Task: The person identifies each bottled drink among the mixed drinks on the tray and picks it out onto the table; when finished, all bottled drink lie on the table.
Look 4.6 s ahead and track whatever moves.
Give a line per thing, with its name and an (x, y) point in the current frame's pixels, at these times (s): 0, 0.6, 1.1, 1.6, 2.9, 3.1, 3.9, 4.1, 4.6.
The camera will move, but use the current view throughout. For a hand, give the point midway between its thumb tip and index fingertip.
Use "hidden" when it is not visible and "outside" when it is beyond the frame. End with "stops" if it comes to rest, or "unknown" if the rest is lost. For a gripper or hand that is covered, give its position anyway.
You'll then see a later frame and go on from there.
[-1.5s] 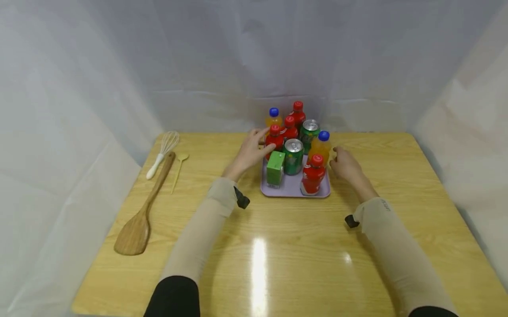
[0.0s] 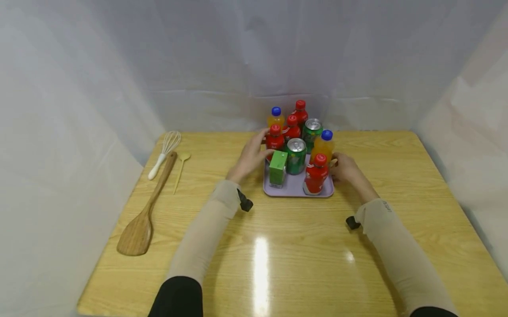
red plastic drink bottle: (275, 141) (267, 136) (250, 128) (230, 124) (217, 126) (217, 126) (215, 118) stops
left hand: (267, 139) (259, 133) (242, 125) (224, 120) (211, 122) (210, 122) (230, 101) (249, 108) (267, 124)

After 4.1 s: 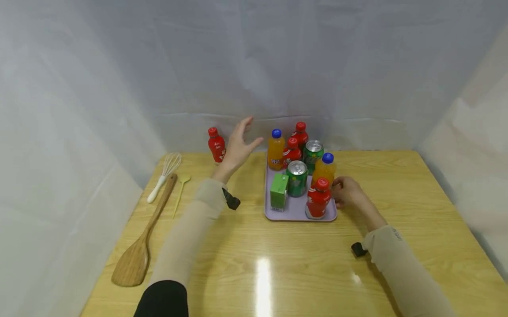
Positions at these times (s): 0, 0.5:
left hand: (250, 128) (268, 143)

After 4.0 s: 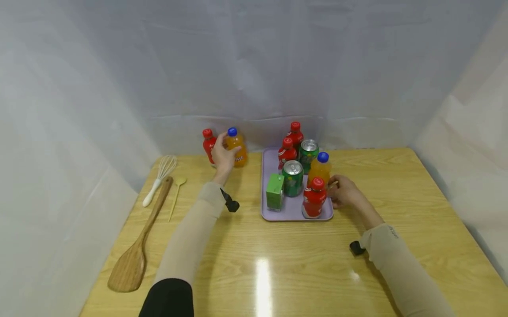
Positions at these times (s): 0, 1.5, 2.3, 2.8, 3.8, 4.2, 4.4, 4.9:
left hand: (230, 139) (252, 135) (304, 176) (309, 189) (310, 194) (311, 194) (314, 195) (316, 194)

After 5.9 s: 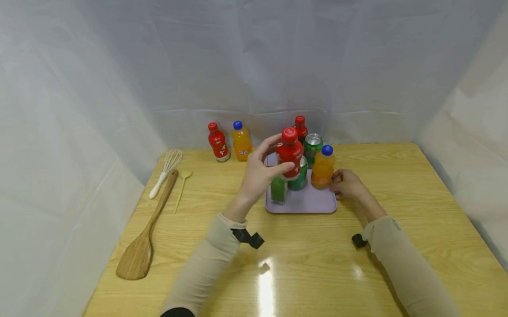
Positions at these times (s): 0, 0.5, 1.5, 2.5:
red plastic drink bottle: (290, 154) (262, 146) (211, 152) (203, 157)
left hand: (282, 149) (255, 141) (205, 148) (197, 151)

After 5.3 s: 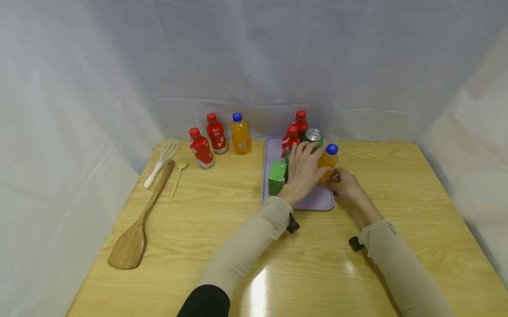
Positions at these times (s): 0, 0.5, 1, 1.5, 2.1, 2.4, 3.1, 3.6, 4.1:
orange soda bottle with blue cap: (327, 164) (330, 162) (330, 161) (330, 157) (321, 146) (302, 138) (251, 135) (238, 141) (230, 144)
left hand: (320, 156) (325, 155) (325, 152) (325, 147) (315, 137) (295, 127) (245, 125) (231, 132) (224, 135)

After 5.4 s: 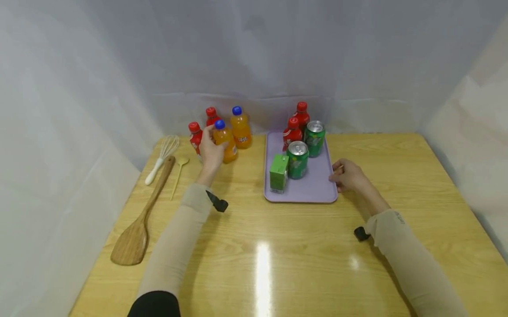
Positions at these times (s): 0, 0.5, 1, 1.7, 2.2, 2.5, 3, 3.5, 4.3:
red plastic drink bottle: (292, 134) (292, 134) (292, 134) (292, 134) (292, 134) (292, 134) (291, 135) (285, 128) (275, 120)
left hand: (217, 134) (215, 123) (252, 115) (280, 133) (282, 135) (282, 134) (282, 133) (277, 126) (268, 115)

